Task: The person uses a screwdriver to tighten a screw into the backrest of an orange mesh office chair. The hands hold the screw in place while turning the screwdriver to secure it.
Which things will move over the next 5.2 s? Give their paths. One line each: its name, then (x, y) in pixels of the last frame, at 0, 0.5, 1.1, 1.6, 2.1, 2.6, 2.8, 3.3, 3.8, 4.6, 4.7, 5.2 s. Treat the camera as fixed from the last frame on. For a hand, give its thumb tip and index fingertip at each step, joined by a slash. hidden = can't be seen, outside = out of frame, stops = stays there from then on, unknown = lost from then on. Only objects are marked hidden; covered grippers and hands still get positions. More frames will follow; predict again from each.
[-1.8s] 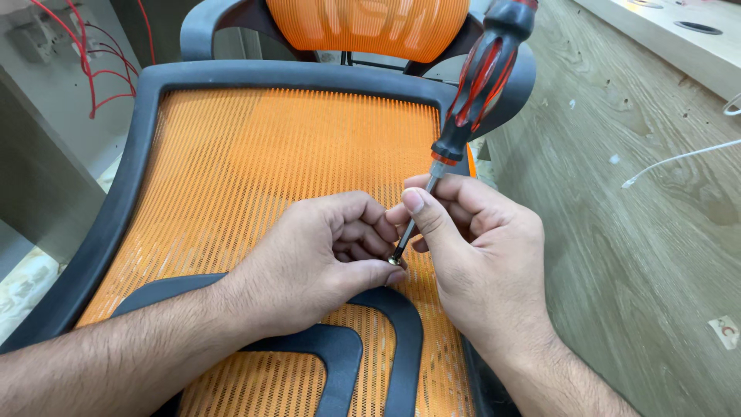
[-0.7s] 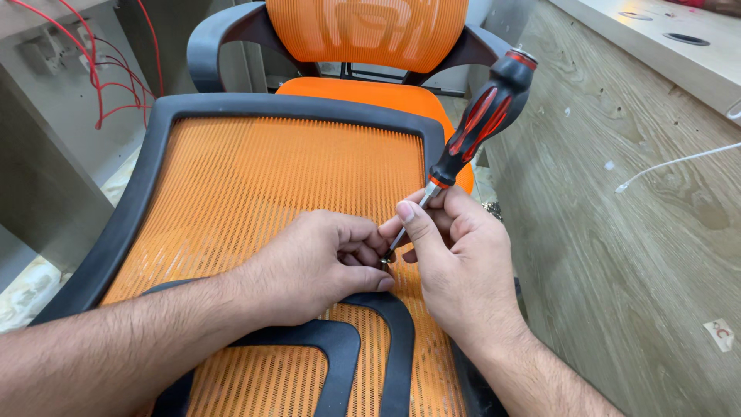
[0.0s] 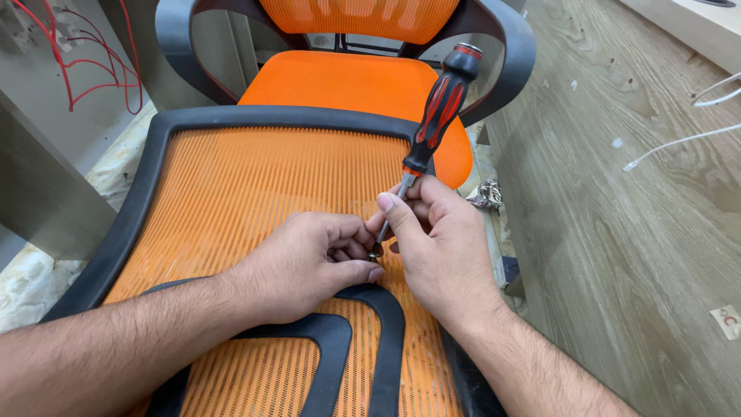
red and black screwdriver: (421, 154) (422, 150) (416, 151) (409, 153) (425, 152) (416, 157) (423, 159) (415, 148) (424, 145) (411, 150) (397, 158) (409, 152)
small metal screw: (373, 257) (367, 256) (368, 256) (383, 260) (371, 249) (376, 249) (378, 250) (390, 193) (378, 253) (382, 260) stops
left hand: (377, 273)/(371, 263) (371, 274)/(368, 265) (373, 274)/(368, 268) (381, 270)/(373, 268) (368, 259)/(374, 248) (375, 259)/(371, 244) (379, 261)/(376, 241) (392, 207)/(381, 195) (384, 264)/(378, 248) (386, 274)/(376, 250) (388, 272)/(379, 245) (385, 274)/(381, 261)
right hand: (389, 197)/(387, 207) (384, 196)/(384, 208) (384, 196)/(382, 206) (388, 198)/(383, 207) (389, 192)/(387, 196) (390, 192)/(388, 196) (394, 191)/(390, 194) (390, 193)/(384, 198) (396, 188)/(389, 188) (382, 195)/(390, 204) (372, 209)/(382, 216) (383, 199)/(390, 208)

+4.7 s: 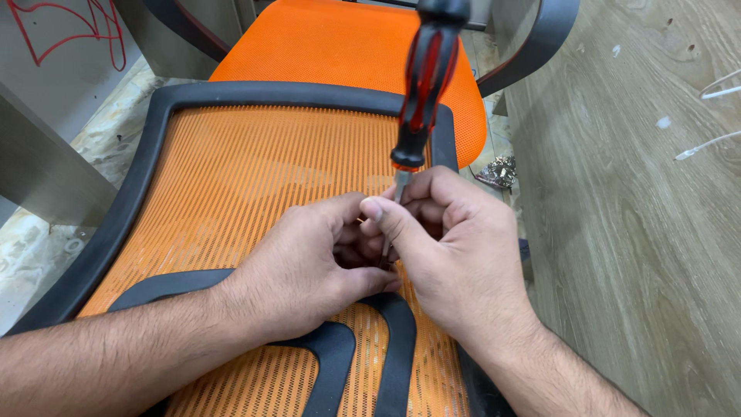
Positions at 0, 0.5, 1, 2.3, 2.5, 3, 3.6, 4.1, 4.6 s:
red and black screwdriver: (411, 144) (427, 137) (429, 137) (417, 139) (420, 137) (434, 136) (431, 138) (420, 135) (427, 144)
left hand: (394, 279)/(385, 245) (390, 280)/(386, 263) (394, 282)/(385, 263) (393, 278)/(384, 265) (393, 274)/(386, 269) (392, 274)/(389, 272) (395, 277)/(393, 263) stops
right hand: (378, 206)/(390, 214) (392, 194)/(400, 205) (385, 196)/(402, 203) (385, 196)/(400, 204) (391, 200)/(394, 204) (401, 194)/(393, 197) (392, 188)/(403, 203) (397, 188)/(388, 193) (394, 189)/(389, 191)

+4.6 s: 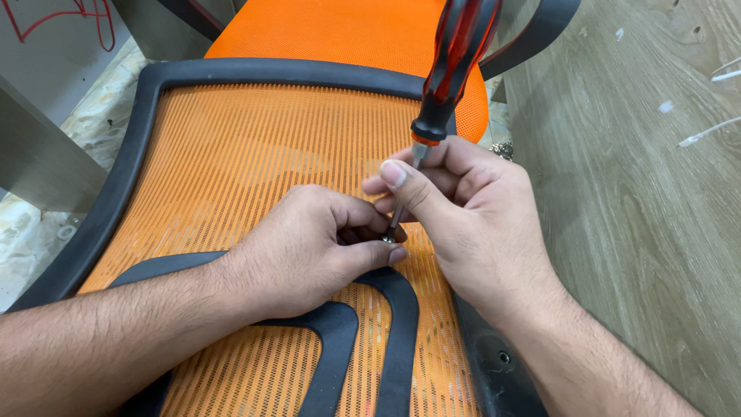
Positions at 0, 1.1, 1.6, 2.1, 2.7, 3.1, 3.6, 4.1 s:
red and black screwdriver: (433, 118) (424, 108) (434, 117) (430, 111) (434, 117) (429, 110) (399, 118) (437, 92)
right hand: (399, 165)/(393, 168) (402, 165)/(399, 164) (396, 163)/(395, 171) (401, 163)/(392, 171) (396, 165)/(390, 172) (401, 162)/(387, 171) (387, 170)/(387, 178) (412, 139)/(403, 139)

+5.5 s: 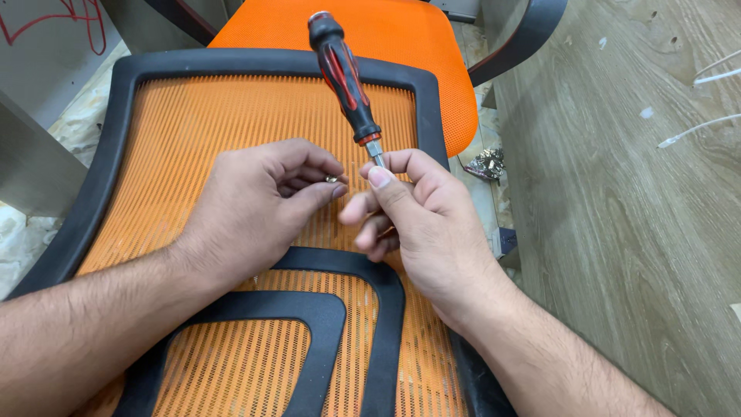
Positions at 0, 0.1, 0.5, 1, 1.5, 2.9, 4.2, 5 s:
red and black screwdriver: (360, 119) (355, 133) (365, 144) (363, 150) (366, 151) (344, 149) (366, 101) (357, 134)
small metal screw: (332, 181) (331, 176) (319, 170) (330, 166) (339, 166) hidden (332, 141) (334, 142)
left hand: (334, 189)/(332, 178) (336, 187)/(334, 169) (325, 176)/(312, 160) (331, 173)/(321, 154) (340, 176)/(323, 153) (321, 146)/(284, 72) (341, 154)/(282, 65) (341, 156)/(311, 87)
right hand: (376, 167)/(364, 180) (373, 173)/(361, 187) (390, 174)/(371, 193) (389, 176)/(375, 197) (391, 182)/(379, 200) (372, 182)/(375, 196) (409, 152)/(400, 163) (391, 171)/(394, 184)

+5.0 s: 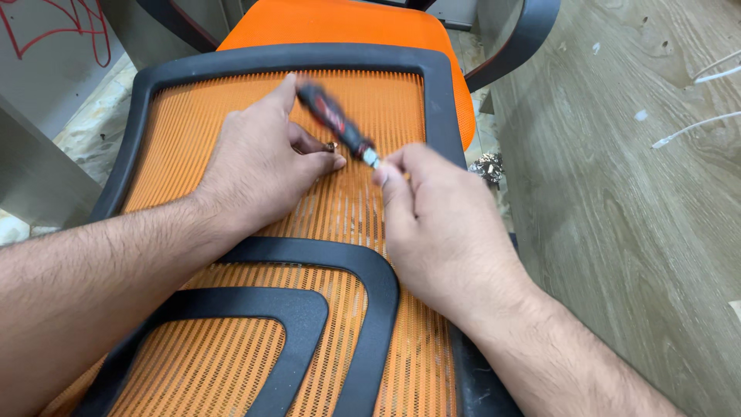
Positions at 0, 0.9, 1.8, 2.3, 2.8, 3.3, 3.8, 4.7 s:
red and black screwdriver: (353, 138) (371, 118) (364, 88) (357, 145) (363, 106) (369, 90) (353, 144) (364, 110)
left hand: (338, 160)/(309, 94) (335, 164)/(275, 61) (335, 164)/(275, 62) (334, 160)/(280, 64) (337, 164)/(277, 69) (338, 163)/(277, 67) stops
right hand: (386, 174)/(390, 187) (406, 144)/(403, 163) (412, 136)/(406, 166) (389, 164)/(402, 192) (411, 139)/(406, 169) (415, 128)/(405, 161) (399, 161)/(398, 192) (415, 140)/(406, 175)

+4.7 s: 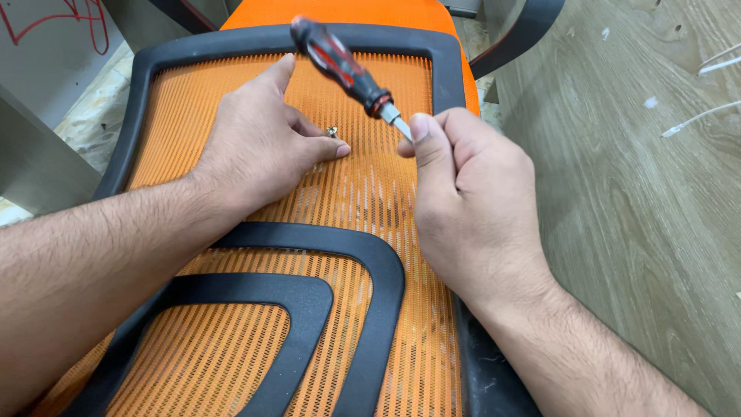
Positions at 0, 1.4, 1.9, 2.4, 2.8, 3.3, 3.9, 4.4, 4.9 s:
red and black screwdriver: (367, 93) (363, 129) (376, 87) (365, 133) (366, 131) (347, 127) (359, 117) (371, 87) (362, 124)
left hand: (341, 151)/(280, 47) (340, 150)/(287, 52) (340, 151)/(286, 41) (337, 152)/(282, 41) (338, 148)/(295, 61) (337, 145)/(278, 32) (341, 145)/(287, 39) (342, 147)/(273, 27) (337, 149)/(275, 33)
right hand: (420, 123)/(410, 160) (407, 140)/(406, 174) (429, 114)/(422, 150) (410, 144)/(407, 179) (407, 148)/(412, 181) (395, 161)/(399, 181) (406, 141)/(405, 168) (415, 123)/(409, 151) (407, 142)/(409, 169)

